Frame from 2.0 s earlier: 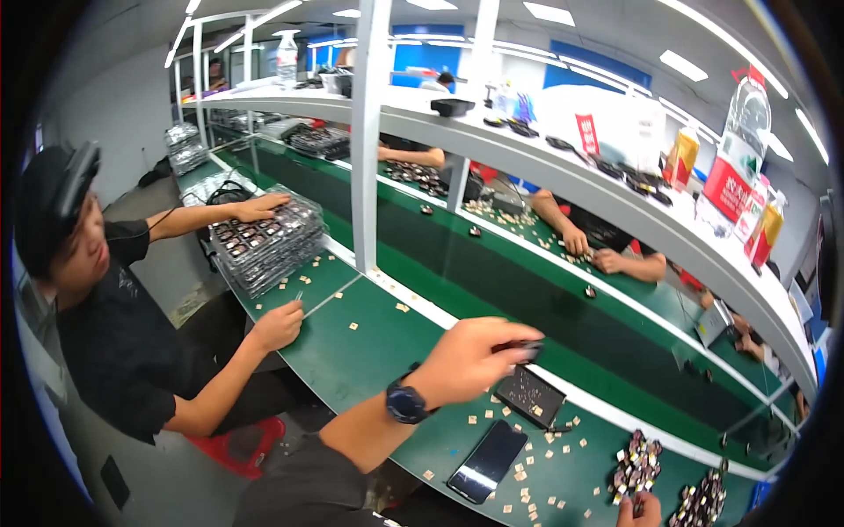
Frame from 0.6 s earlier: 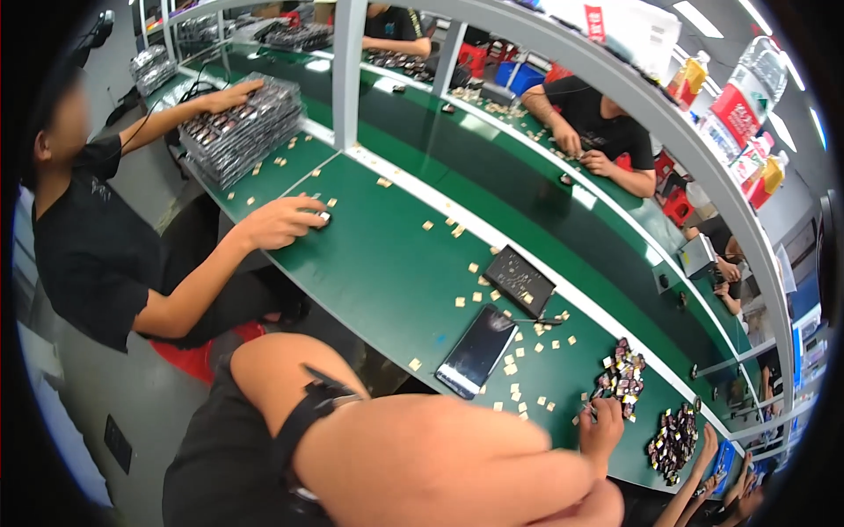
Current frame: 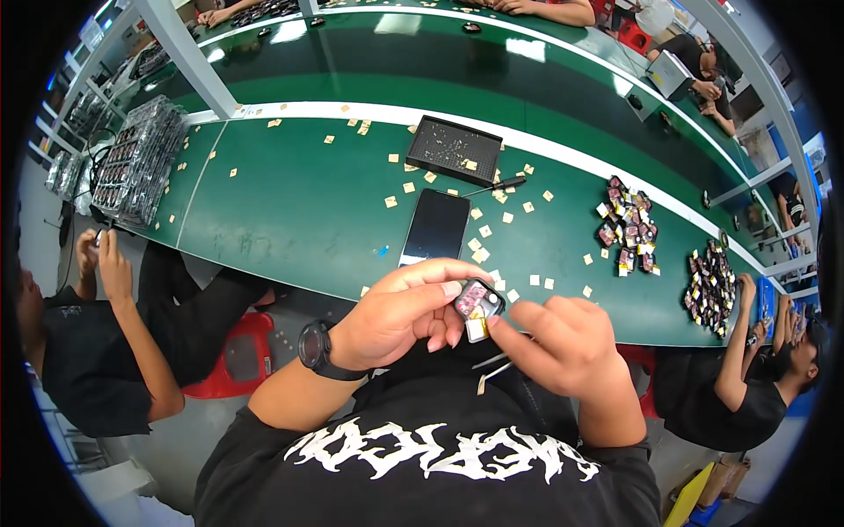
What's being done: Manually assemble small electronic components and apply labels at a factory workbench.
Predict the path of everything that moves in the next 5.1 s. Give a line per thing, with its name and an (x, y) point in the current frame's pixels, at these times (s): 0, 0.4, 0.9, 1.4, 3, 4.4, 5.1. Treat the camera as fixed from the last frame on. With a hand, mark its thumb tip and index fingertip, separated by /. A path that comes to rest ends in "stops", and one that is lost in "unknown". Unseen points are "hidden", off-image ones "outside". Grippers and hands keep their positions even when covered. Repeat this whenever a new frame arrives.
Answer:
black smartwatch case with circuit board: (477, 304) (468, 293) (465, 300) (452, 303) (470, 318) (489, 293) (477, 322)
thin metal tweezers: (492, 362) (495, 329) (512, 344) (497, 326) hidden hidden (499, 345)
left hand: (450, 282)/(485, 275) (456, 305)/(464, 276) (455, 311)/(454, 294) (445, 308)/(448, 286) (462, 333)/(471, 312) (472, 311)/(474, 261) (461, 343)/(471, 276)
right hand: (516, 336)/(507, 322) (511, 341)/(513, 313) (489, 333)/(505, 326) (488, 331)/(503, 319) (478, 320)/(481, 308) (526, 311)/(528, 292) (502, 349)/(500, 319)

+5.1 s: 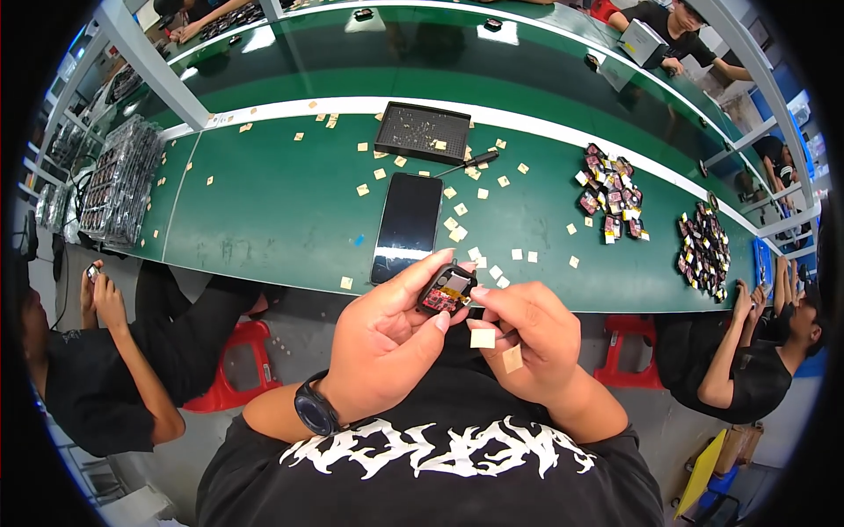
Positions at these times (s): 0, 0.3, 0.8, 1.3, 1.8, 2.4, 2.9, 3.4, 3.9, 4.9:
black smartwatch case with circuit board: (448, 291) (438, 293) (435, 300) (256, 223) (234, 206) (234, 206) (234, 206) (234, 206) (234, 206) hidden
black smartwatch case with circuit board: hidden hidden hidden (588, 202) (545, 196) (458, 277) (474, 283) (445, 282) (447, 289) (433, 289)
thin metal tweezers: (483, 320) hidden hidden hidden hidden hidden hidden hidden (489, 294) hidden
left hand: (442, 320)/(447, 251) (436, 317)/(439, 247) (427, 328)/(447, 266) (257, 226)/(256, 212) (327, 227)/(323, 204) (459, 293)/(471, 224) (473, 296)/(478, 266) (448, 293)/(454, 265) (449, 297)/(454, 265) (433, 303)/(444, 275)
right hand: (487, 325)/(479, 291) (510, 308)/(497, 281) (490, 304)/(494, 284) (584, 207)/(595, 197) (565, 212)/(561, 189) (523, 290)/(522, 269) (490, 273)/(482, 275) (488, 301)/(490, 292) (477, 306)/(482, 301) (468, 313)/(470, 298)

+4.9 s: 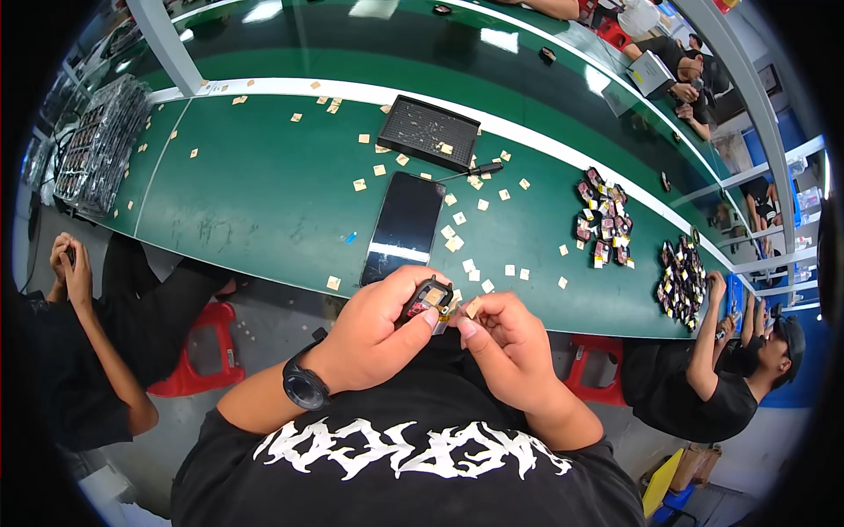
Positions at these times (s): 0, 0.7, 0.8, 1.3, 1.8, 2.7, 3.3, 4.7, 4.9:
black smartwatch case with circuit board: (430, 300) (427, 301) (426, 295) (438, 299) (445, 301) (437, 318) (429, 312) (191, 191) (190, 192)
thin metal tweezers: hidden (462, 312) (462, 317) hidden hidden hidden (461, 331) hidden hidden
left hand: (431, 316)/(442, 287) (430, 315)/(445, 296) (430, 310)/(447, 291) (439, 309)/(452, 291) (446, 311)/(461, 297) (441, 332)/(457, 306) (439, 327)/(447, 299) (188, 187)/(175, 180) (192, 233)/(212, 141)
right hand: (464, 328)/(467, 312) (454, 327)/(455, 314) (449, 335)/(453, 313) (469, 313)/(471, 300) (464, 315)/(464, 300) (461, 319)/(466, 304) (458, 339)/(457, 316) (579, 214)/(584, 204) (586, 207)/(583, 202)

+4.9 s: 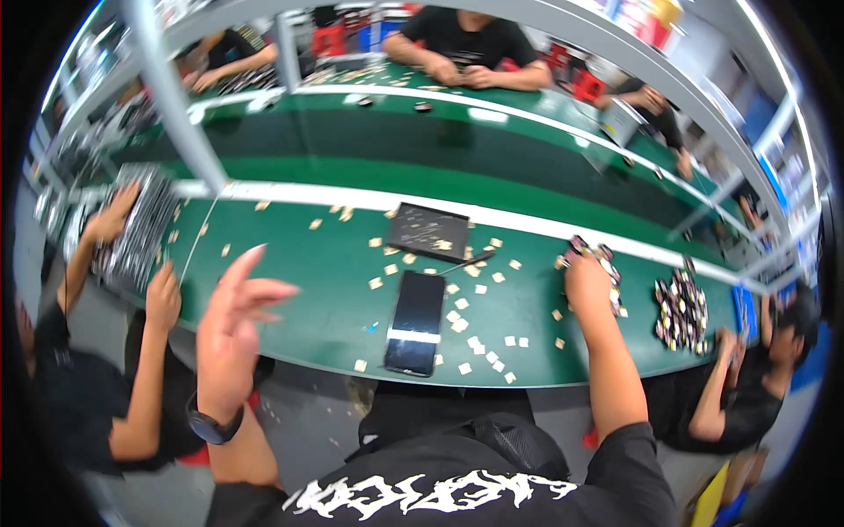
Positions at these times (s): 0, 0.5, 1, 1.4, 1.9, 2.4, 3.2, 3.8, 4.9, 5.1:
black smartwatch case with circuit board: hidden (536, 272) (444, 370) (423, 346) (475, 336) (456, 344) (445, 350) (453, 358) (469, 347) (461, 346)
thin metal tweezers: hidden hidden (555, 353) (496, 355) (486, 362) (477, 368) hidden hidden hidden hidden
left hand: (256, 323)/(255, 248) outside/(510, 390) (468, 372)/(479, 348) (442, 362)/(446, 334) (445, 364)/(449, 336) (447, 365)/(457, 341) (442, 366)/(444, 349) (438, 372)/(444, 357) (440, 375)/(444, 353) (428, 368)/(432, 347)
right hand: (577, 270)/(574, 266) (553, 285)/(555, 277) (507, 372)/(497, 371) (503, 363)/(494, 351) (474, 380)/(478, 376) (467, 376)/(473, 372) (462, 375)/(463, 368) (462, 378)/(466, 375) (465, 361)/(458, 356) (481, 355)/(475, 347)

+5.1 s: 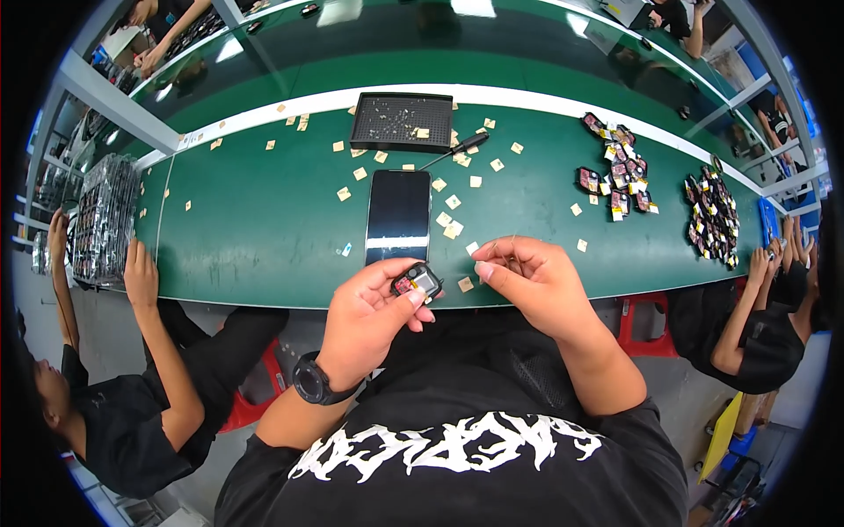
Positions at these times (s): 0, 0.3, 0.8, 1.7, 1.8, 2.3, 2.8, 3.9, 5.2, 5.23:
black smartwatch case with circuit board: (417, 283) (431, 283) (436, 315) (364, 390) (372, 356) (224, 229) (213, 228) stops
black smartwatch case with circuit board: (588, 179) (588, 179) (588, 179) (588, 179) (588, 179) (585, 177) (550, 194) (445, 267) (439, 279) (439, 280)
left hand: (416, 294)/(421, 265) (423, 300)/(429, 272) (411, 315)/(419, 287) (418, 353)/(452, 299) (405, 320)/(420, 283) (216, 228)/(214, 220) (383, 260)/(388, 237) (441, 280)/(445, 228) (439, 286)/(450, 252) (439, 287)/(450, 253)
right hand: (481, 270)/(475, 260) (461, 319)/(441, 287) (442, 339)/(421, 298) (491, 327)/(486, 315) (496, 300)/(490, 288) (585, 194)/(591, 186) (553, 228)/(549, 203) (498, 289)/(495, 284) (496, 281)/(490, 271) (488, 286)/(483, 274)

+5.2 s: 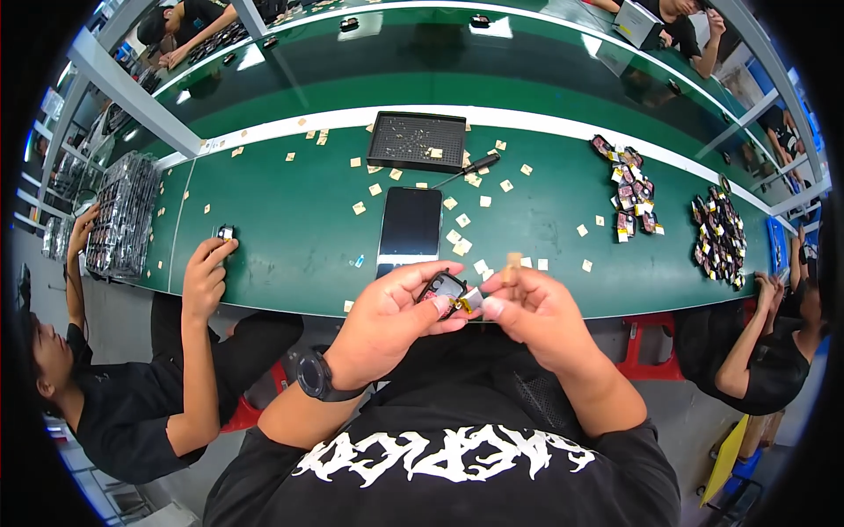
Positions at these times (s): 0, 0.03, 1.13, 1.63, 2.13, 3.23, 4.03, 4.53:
black smartwatch case with circuit board: (444, 291) (445, 292) (442, 305) (443, 317) (403, 302) (245, 225) stops
black smartwatch case with circuit board: hidden hidden hidden hidden hidden (587, 231) (455, 281) (461, 285)
left hand: (445, 299)/(458, 268) (446, 299)/(458, 268) (443, 318)/(463, 280) (446, 332)/(466, 293) (410, 311)/(422, 293) (239, 229)/(238, 220) (455, 296)/(461, 256) (454, 297)/(460, 255)
right hand: (500, 296)/(495, 287) (492, 301)/(489, 289) (464, 320)/(464, 307) (459, 315)/(472, 308) (528, 261)/(529, 258) (597, 253)/(601, 242) (516, 298)/(516, 277) (490, 300)/(498, 294)

